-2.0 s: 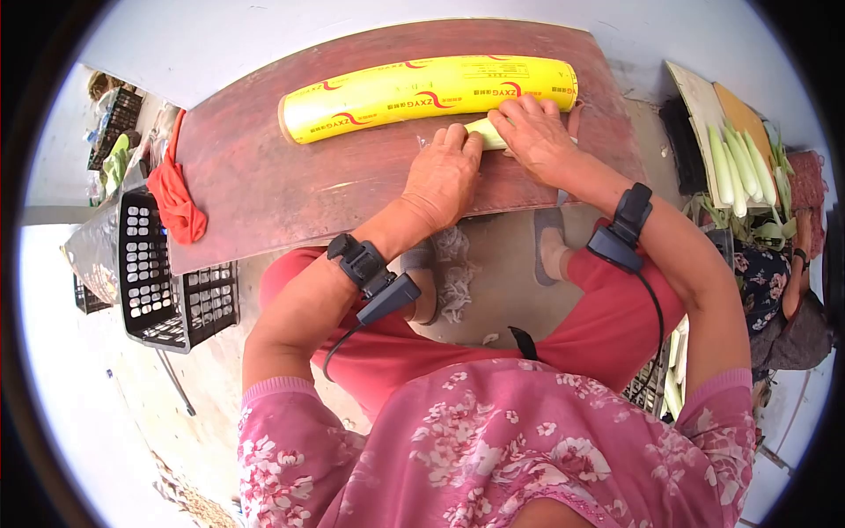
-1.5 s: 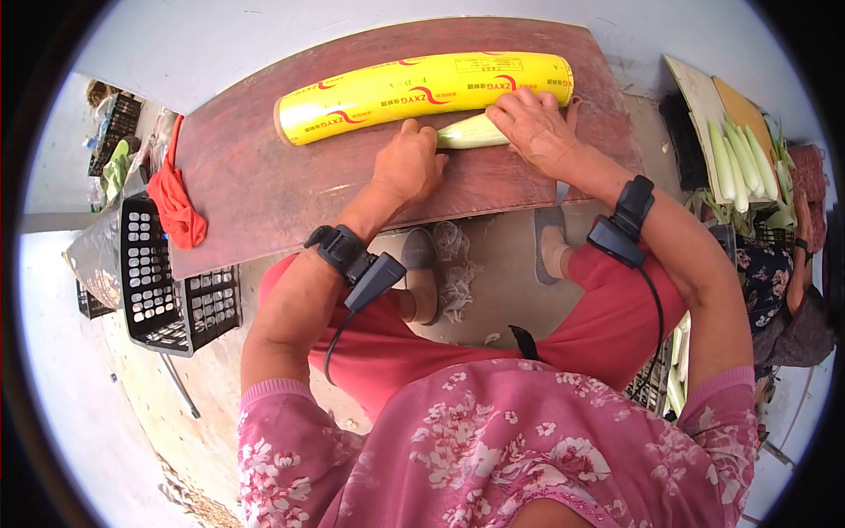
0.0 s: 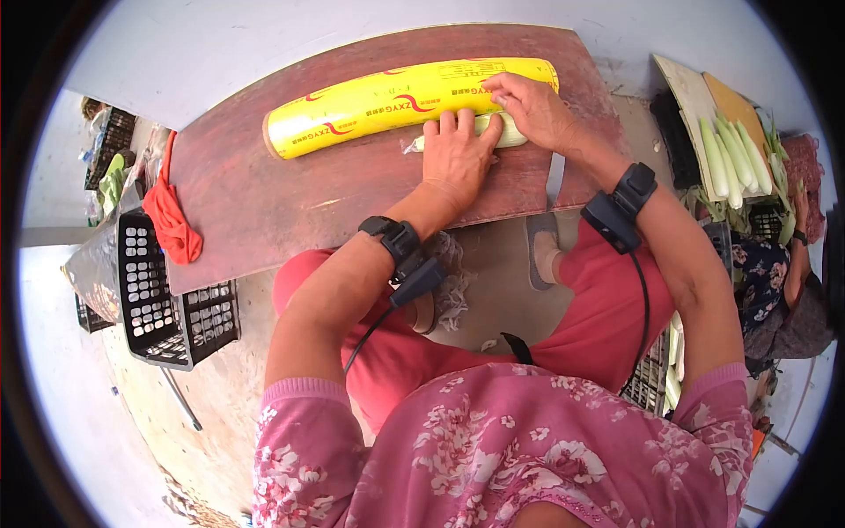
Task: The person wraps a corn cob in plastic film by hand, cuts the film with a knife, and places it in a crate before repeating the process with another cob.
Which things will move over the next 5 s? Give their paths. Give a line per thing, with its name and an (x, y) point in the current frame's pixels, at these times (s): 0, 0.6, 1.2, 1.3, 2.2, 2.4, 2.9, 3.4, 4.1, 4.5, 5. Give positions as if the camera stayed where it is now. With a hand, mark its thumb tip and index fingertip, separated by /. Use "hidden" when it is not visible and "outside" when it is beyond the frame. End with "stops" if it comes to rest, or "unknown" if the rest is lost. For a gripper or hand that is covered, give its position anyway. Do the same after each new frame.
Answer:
yellow roll of plastic film: (412, 96) (416, 92) (413, 87) (413, 85) (408, 82) (410, 81) (410, 79) (412, 78) (411, 81) stops
left hand: (488, 155)/(493, 119) (489, 143)/(493, 116) (486, 135)/(497, 115) (487, 140)/(497, 116) (491, 155)/(492, 122) (493, 159)/(493, 123) (494, 161)/(493, 120) (503, 161)/(493, 118) stops
right hand: (498, 102)/(489, 85) (515, 93)/(497, 64) (508, 86)/(487, 53) (507, 84)/(487, 52) (502, 85)/(481, 49) (502, 85)/(479, 50) (504, 87)/(477, 49) (506, 86)/(476, 47) (506, 88)/(478, 47) (536, 84)/(529, 66) (534, 145)/(538, 132)

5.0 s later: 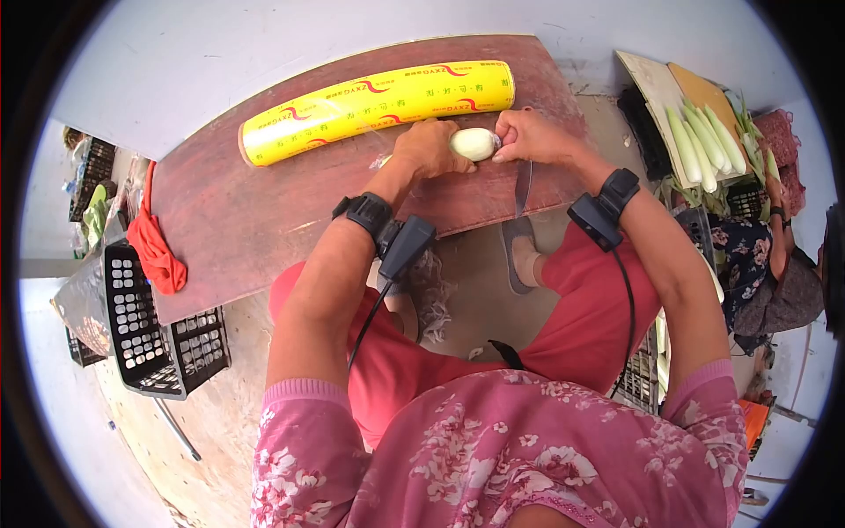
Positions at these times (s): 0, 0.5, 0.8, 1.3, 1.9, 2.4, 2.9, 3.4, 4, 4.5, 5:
left hand: (473, 173)/(456, 141) (471, 174)/(457, 142) (471, 174)/(456, 143) (471, 168)/(450, 132) (460, 171)/(438, 140) (414, 174)/(404, 143) (387, 144)/(393, 153) (379, 144)/(389, 152) (380, 153)/(387, 159) stops
right hand: (499, 152)/(502, 139) (504, 139)/(509, 140) (497, 132)/(493, 118) (484, 166)/(476, 132) (486, 165)/(484, 134) (488, 161)/(485, 136) (487, 161)/(483, 136) (487, 161)/(482, 137) (484, 167)/(491, 147) (502, 161)/(508, 141) (463, 164)/(446, 135)

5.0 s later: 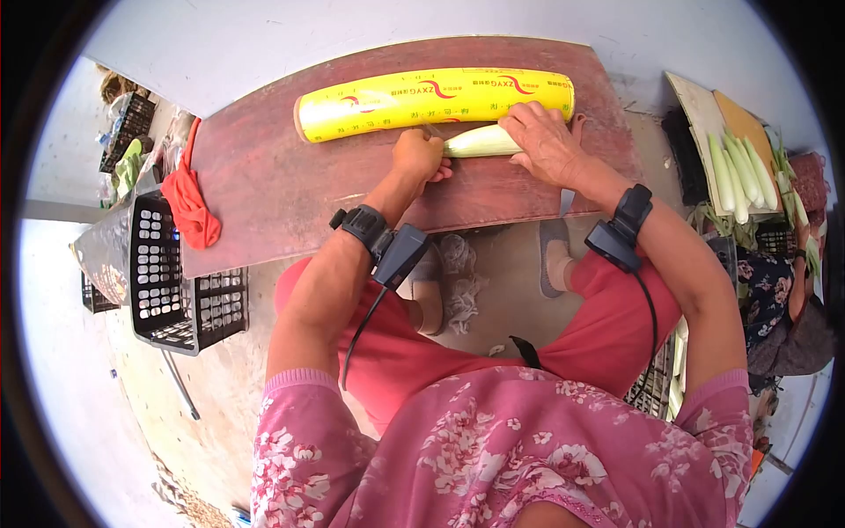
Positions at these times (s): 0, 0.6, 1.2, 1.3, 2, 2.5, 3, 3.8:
left hand: (437, 140)/(442, 149) (434, 142)/(441, 146) (436, 142)/(440, 148) (436, 142)/(439, 148) (431, 145)/(432, 155) (429, 147)/(432, 156) (491, 157)/(490, 117) (499, 163)/(496, 122)
right hand: (515, 159)/(504, 129) (516, 152)/(501, 127) (513, 142)/(494, 124) (512, 142)/(492, 123) (508, 137)/(494, 122) (509, 138)/(493, 126) (505, 140)/(494, 129) (587, 139)/(578, 137)

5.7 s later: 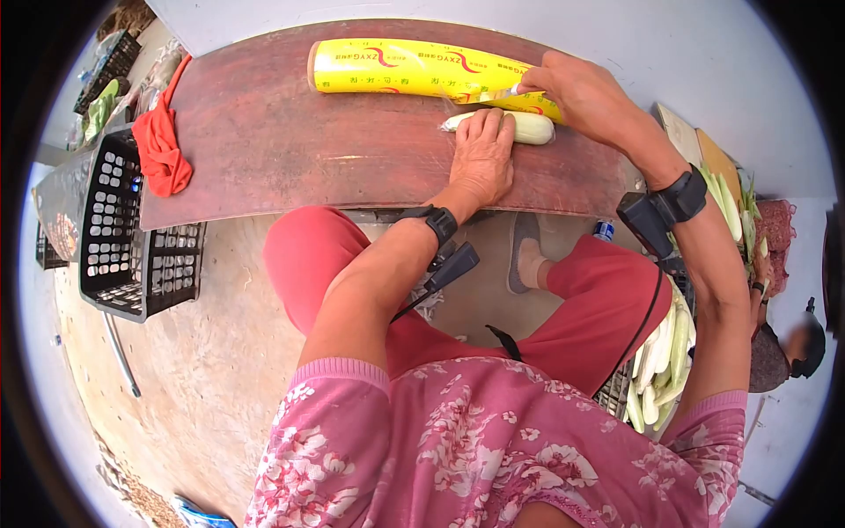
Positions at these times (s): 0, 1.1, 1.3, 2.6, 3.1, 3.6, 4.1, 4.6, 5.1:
knife with pink handle: (508, 92) (473, 107) (465, 108) hidden (495, 120) (512, 102) (519, 90) (515, 95) (489, 98)
right hand: (549, 91)/(531, 81) (505, 103)/(498, 95) (500, 115)/(497, 108) (492, 173)/(486, 153) (533, 142)/(526, 127) (552, 117)/(543, 105) (561, 89)/(544, 81) (557, 96)/(538, 88) (529, 109)/(513, 98)

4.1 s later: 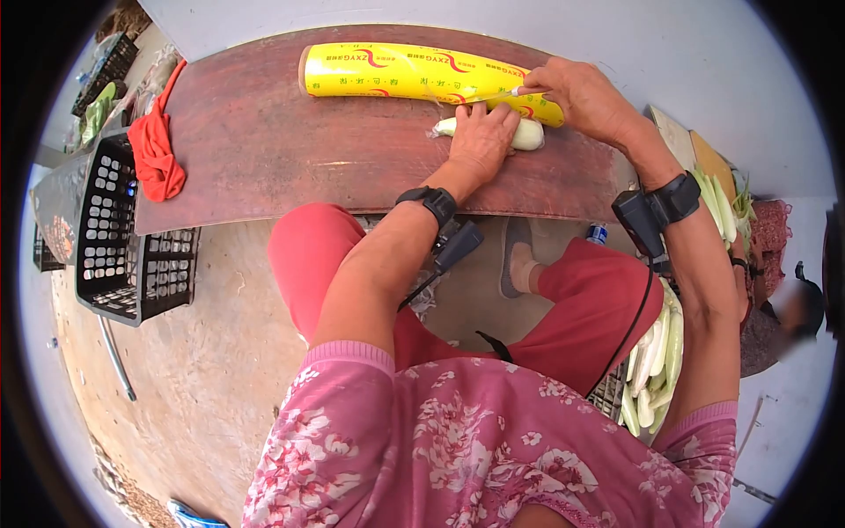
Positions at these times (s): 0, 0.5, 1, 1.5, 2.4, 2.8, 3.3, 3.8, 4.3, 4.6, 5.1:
knife with pink handle: (507, 94) (503, 98) (476, 102) (455, 104) (484, 72) (533, 66) (542, 53) (542, 54) (540, 53) (538, 52) (529, 65)
left hand: (508, 139)/(511, 123) (511, 148)/(511, 119) (505, 138)/(512, 115) (513, 133)/(511, 107) (505, 140)/(513, 122) (514, 149)/(515, 113) (517, 149)/(513, 110) (517, 155)/(515, 120) (517, 163)/(514, 128) stops
right hand: (549, 91)/(532, 84) (546, 98)/(526, 91) (516, 112)/(500, 102) (484, 113)/(480, 105) (527, 87)/(511, 71) (551, 86)/(544, 78) (557, 78)/(547, 70) (554, 76)/(545, 68) (555, 77)/(545, 69) (553, 73)/(545, 67) (560, 86)/(549, 73)

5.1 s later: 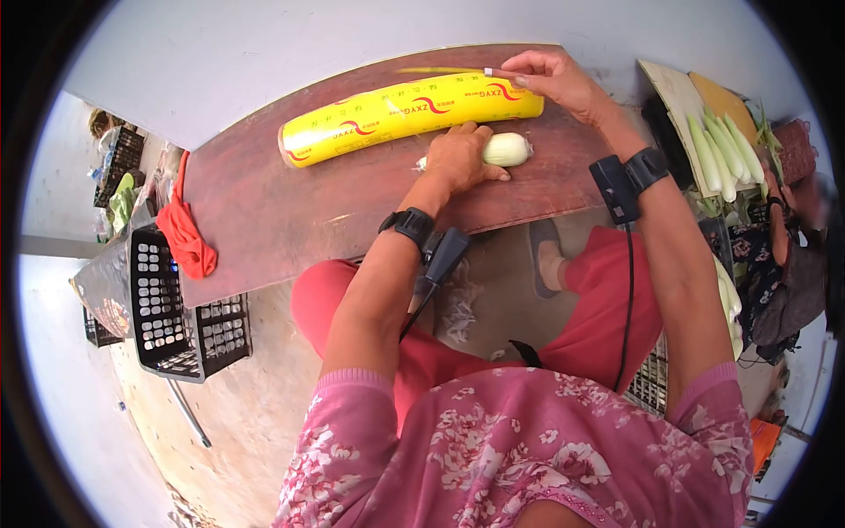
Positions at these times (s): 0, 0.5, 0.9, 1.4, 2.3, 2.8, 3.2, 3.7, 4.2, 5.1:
knife with pink handle: (479, 71) (478, 116) (470, 113) (450, 128) (464, 71) (567, 100) (602, 74) (499, 126) (492, 129) (489, 142)
right hand: (516, 81)/(502, 71) (508, 109)/(498, 100) (499, 105)/(491, 95) (483, 125)/(471, 119) (508, 80)/(494, 68) (580, 113)/(582, 101) (611, 89)/(610, 98) (529, 131)/(529, 126) (522, 129)/(523, 126) (519, 141)/(505, 134)

